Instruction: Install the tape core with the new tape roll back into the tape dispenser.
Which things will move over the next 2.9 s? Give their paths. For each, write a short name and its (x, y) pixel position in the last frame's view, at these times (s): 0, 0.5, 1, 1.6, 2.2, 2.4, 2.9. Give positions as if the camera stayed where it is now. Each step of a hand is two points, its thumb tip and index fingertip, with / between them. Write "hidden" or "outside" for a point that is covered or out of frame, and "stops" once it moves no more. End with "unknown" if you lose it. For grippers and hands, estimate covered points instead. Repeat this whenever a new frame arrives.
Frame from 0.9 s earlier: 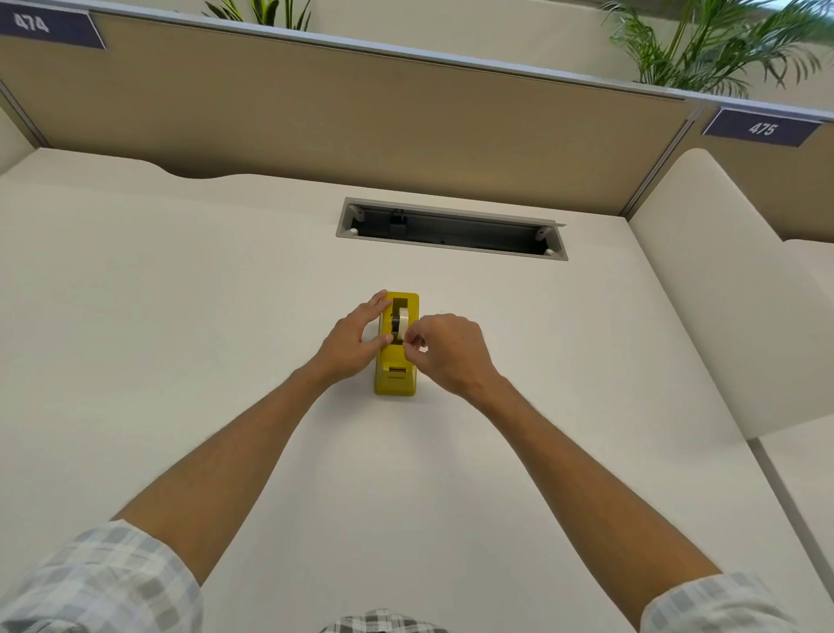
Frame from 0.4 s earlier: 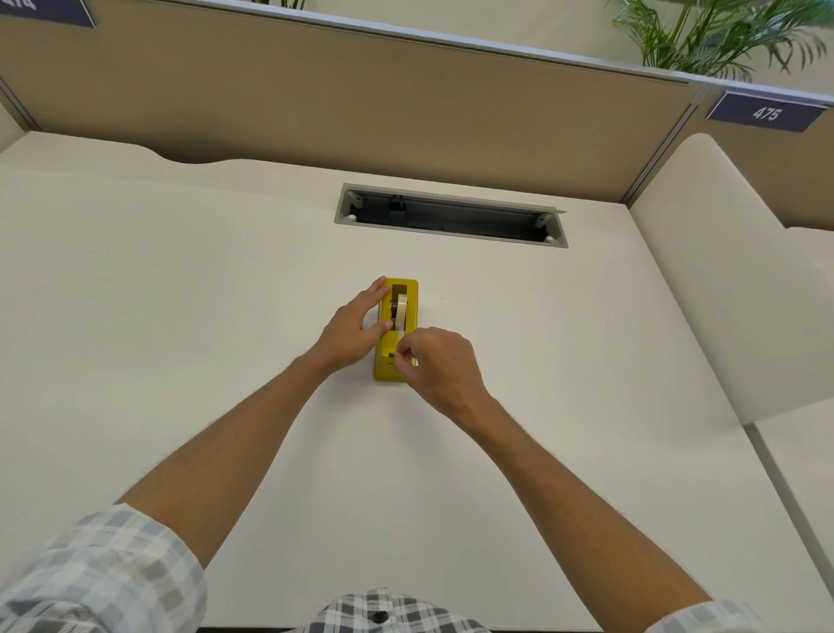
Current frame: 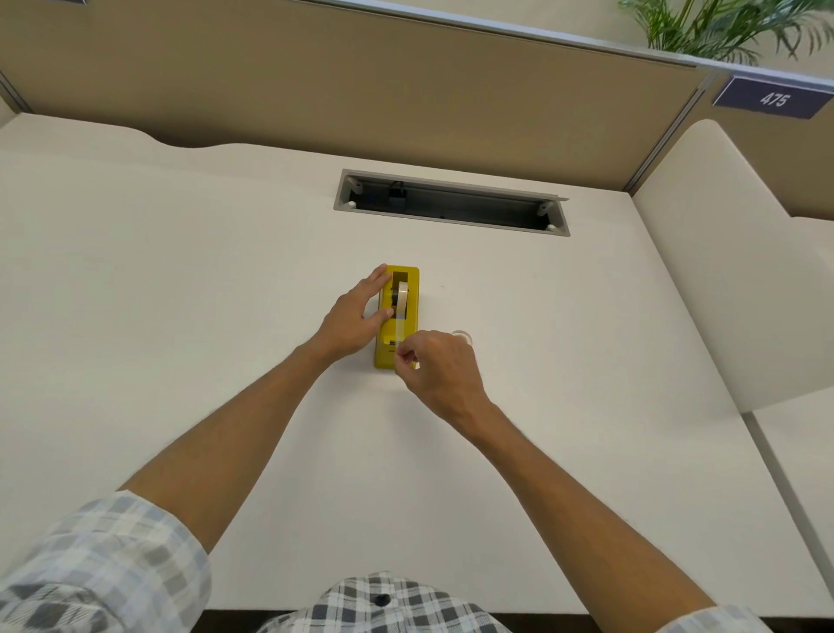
left hand: (392, 309)/(389, 269) (392, 310)/(388, 269) (385, 323)/(387, 307) (400, 354)/(398, 336) (397, 364)/(391, 334) stops
right hand: (401, 353)/(402, 362) (398, 367)/(402, 373) (398, 365)/(402, 372) (399, 376)/(396, 364) (398, 372)/(406, 371) (396, 363)/(416, 341) (398, 358)/(415, 342)

